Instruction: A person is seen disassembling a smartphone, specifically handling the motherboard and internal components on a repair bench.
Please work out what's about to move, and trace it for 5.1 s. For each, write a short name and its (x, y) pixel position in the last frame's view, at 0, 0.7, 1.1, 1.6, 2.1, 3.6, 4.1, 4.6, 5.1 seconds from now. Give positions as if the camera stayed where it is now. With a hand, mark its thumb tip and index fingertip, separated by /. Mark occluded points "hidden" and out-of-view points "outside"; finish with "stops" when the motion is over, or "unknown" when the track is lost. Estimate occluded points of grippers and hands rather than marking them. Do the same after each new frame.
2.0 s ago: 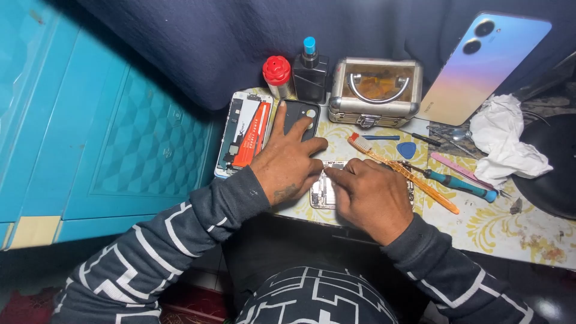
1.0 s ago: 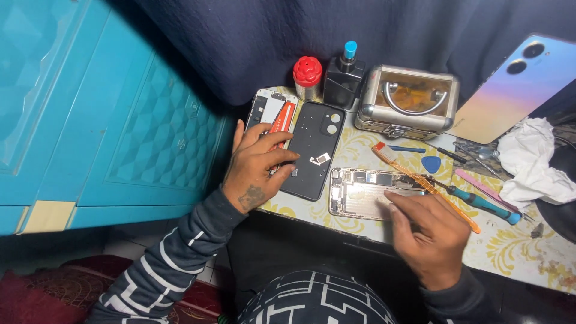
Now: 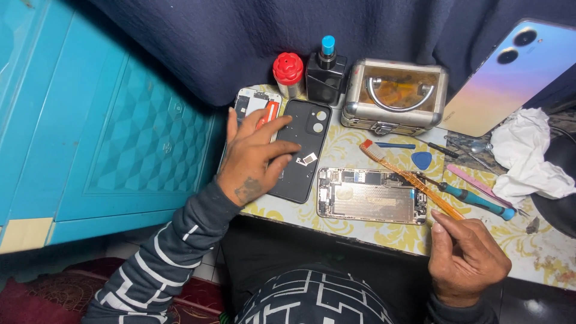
small black flex cable: hidden (276, 160) (278, 161) (279, 163) hidden (289, 160) (309, 169) (317, 176) (356, 201)
left hand: (289, 156)/(298, 152) (265, 165)/(269, 161) (274, 169)/(277, 155) (271, 165)/(279, 153) (277, 162)/(277, 161) (285, 161)/(291, 154) (305, 175)/(312, 153) (309, 177)/(314, 155) (345, 203)/(356, 181)
right hand: (438, 220)/(439, 213) (444, 220)/(445, 211) (444, 218)/(444, 208) (442, 217)/(444, 208) (443, 218)/(445, 209) (446, 218)/(444, 211) (442, 215)/(440, 207) (438, 216)/(433, 205) (448, 217)/(451, 199)

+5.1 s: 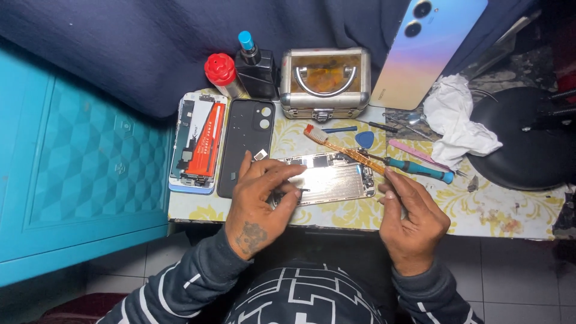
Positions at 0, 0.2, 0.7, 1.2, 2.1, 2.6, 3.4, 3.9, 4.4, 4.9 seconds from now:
small black flex cable: (303, 190) (322, 193) (353, 197) (372, 196) (373, 184) (364, 189) (370, 180) (347, 189) (333, 190) (333, 189)
orange toothbrush: (351, 153) (351, 153) (351, 153) (351, 153) (351, 153) (351, 153) (355, 149) (362, 149) stops
teal precision screwdriver: (416, 167) (416, 167) (416, 167) (416, 167) (416, 167) (416, 167) (419, 156) stops
left hand: (294, 193)/(300, 170) (314, 195)/(324, 172) (345, 200)/(357, 172) (363, 197)/(369, 161) (362, 200)/(356, 169) (338, 208)/(328, 189) (316, 173)/(323, 155) (312, 190)/(310, 182) (299, 202)/(296, 196) (203, 175)/(208, 169)
right hand: (392, 191)/(391, 173) (387, 192)/(382, 174) (386, 192)/(386, 172) (381, 197)/(373, 189) (389, 180)/(382, 183) (377, 189)/(372, 192) (383, 171)/(380, 173) (357, 181)/(354, 186) (341, 183)/(342, 189) (350, 180)/(351, 181)

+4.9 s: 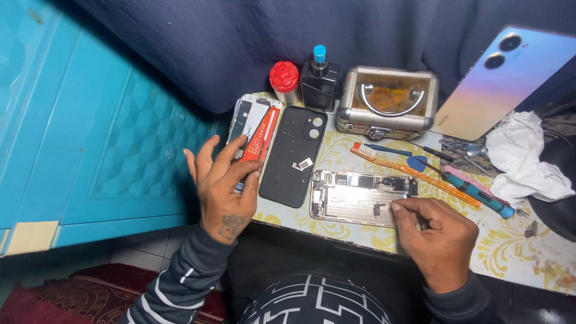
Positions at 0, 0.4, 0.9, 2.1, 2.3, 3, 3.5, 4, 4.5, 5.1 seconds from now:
black phone speaker module: (237, 155) (237, 155) (232, 155) (330, 183) (377, 209) (398, 211) (406, 219) (404, 219) (404, 208) (407, 212)
left hand: (254, 174)/(260, 169) (232, 164)/(222, 145) (238, 157)/(229, 149) (321, 188)/(313, 177) (362, 206)/(356, 199) (381, 210)/(382, 188) (388, 221)/(393, 217) (383, 221)/(393, 218) (372, 209)/(377, 198) (393, 208)/(391, 188)
right hand: (398, 203)/(400, 203) (397, 203)/(397, 202) (396, 206)/(394, 202) (403, 213)/(401, 200) (402, 216)/(392, 198) (422, 217)/(415, 218) (411, 229)/(413, 204) (407, 224)/(400, 228) (420, 216)/(417, 233) (424, 219)/(413, 223)

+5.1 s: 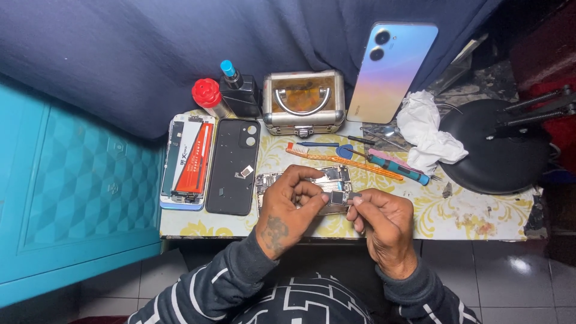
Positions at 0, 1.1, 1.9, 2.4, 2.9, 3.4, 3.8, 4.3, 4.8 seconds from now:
black phone speaker module: (340, 197) (360, 177) (339, 167) (335, 168) (334, 169) (330, 171) stops
left hand: (327, 196)/(322, 178) (293, 182)/(297, 175) (305, 193)/(304, 178) (299, 187)/(299, 178) (300, 184)/(301, 178) (299, 183)/(302, 182) (300, 184)/(303, 182) (308, 181)/(311, 174) (316, 180)/(315, 176)
right hand: (357, 200)/(349, 206) (382, 179)/(378, 180) (359, 164)/(358, 169) (355, 164)/(354, 170) (352, 165)/(352, 169) (349, 168)/(348, 169) (348, 166)/(347, 167) (348, 168)/(345, 169) (346, 170)/(343, 171)

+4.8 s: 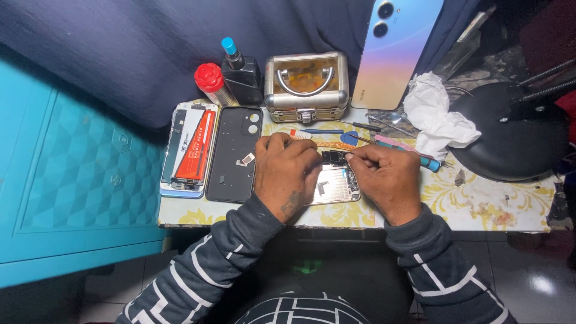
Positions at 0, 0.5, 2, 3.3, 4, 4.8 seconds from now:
right hand: (351, 155)/(349, 156) (351, 153)/(349, 154) (360, 149)/(356, 153) stops

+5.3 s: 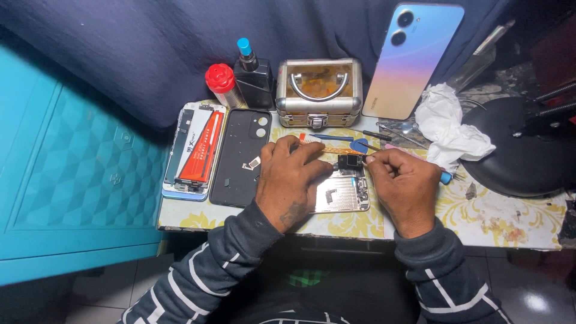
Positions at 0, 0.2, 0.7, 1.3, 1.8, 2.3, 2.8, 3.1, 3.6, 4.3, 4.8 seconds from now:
left hand: (317, 171)/(328, 173) (318, 171)/(328, 173) (316, 175)/(326, 171) (319, 176)/(329, 171) (318, 177)/(327, 170) (320, 177)/(328, 168) (325, 182)/(329, 169) (325, 180)/(327, 169) (325, 181)/(328, 169) (353, 177)/(356, 164) (352, 172)/(346, 167)
right hand: (374, 153)/(368, 159) (369, 156)/(365, 160) (369, 158)/(365, 163) (374, 155)/(368, 161) (375, 154)/(369, 158) (371, 156)/(367, 162) (371, 156)/(366, 160) (368, 158)/(363, 161) (368, 159)/(362, 165) (371, 163)/(369, 171) (361, 174)/(360, 171)

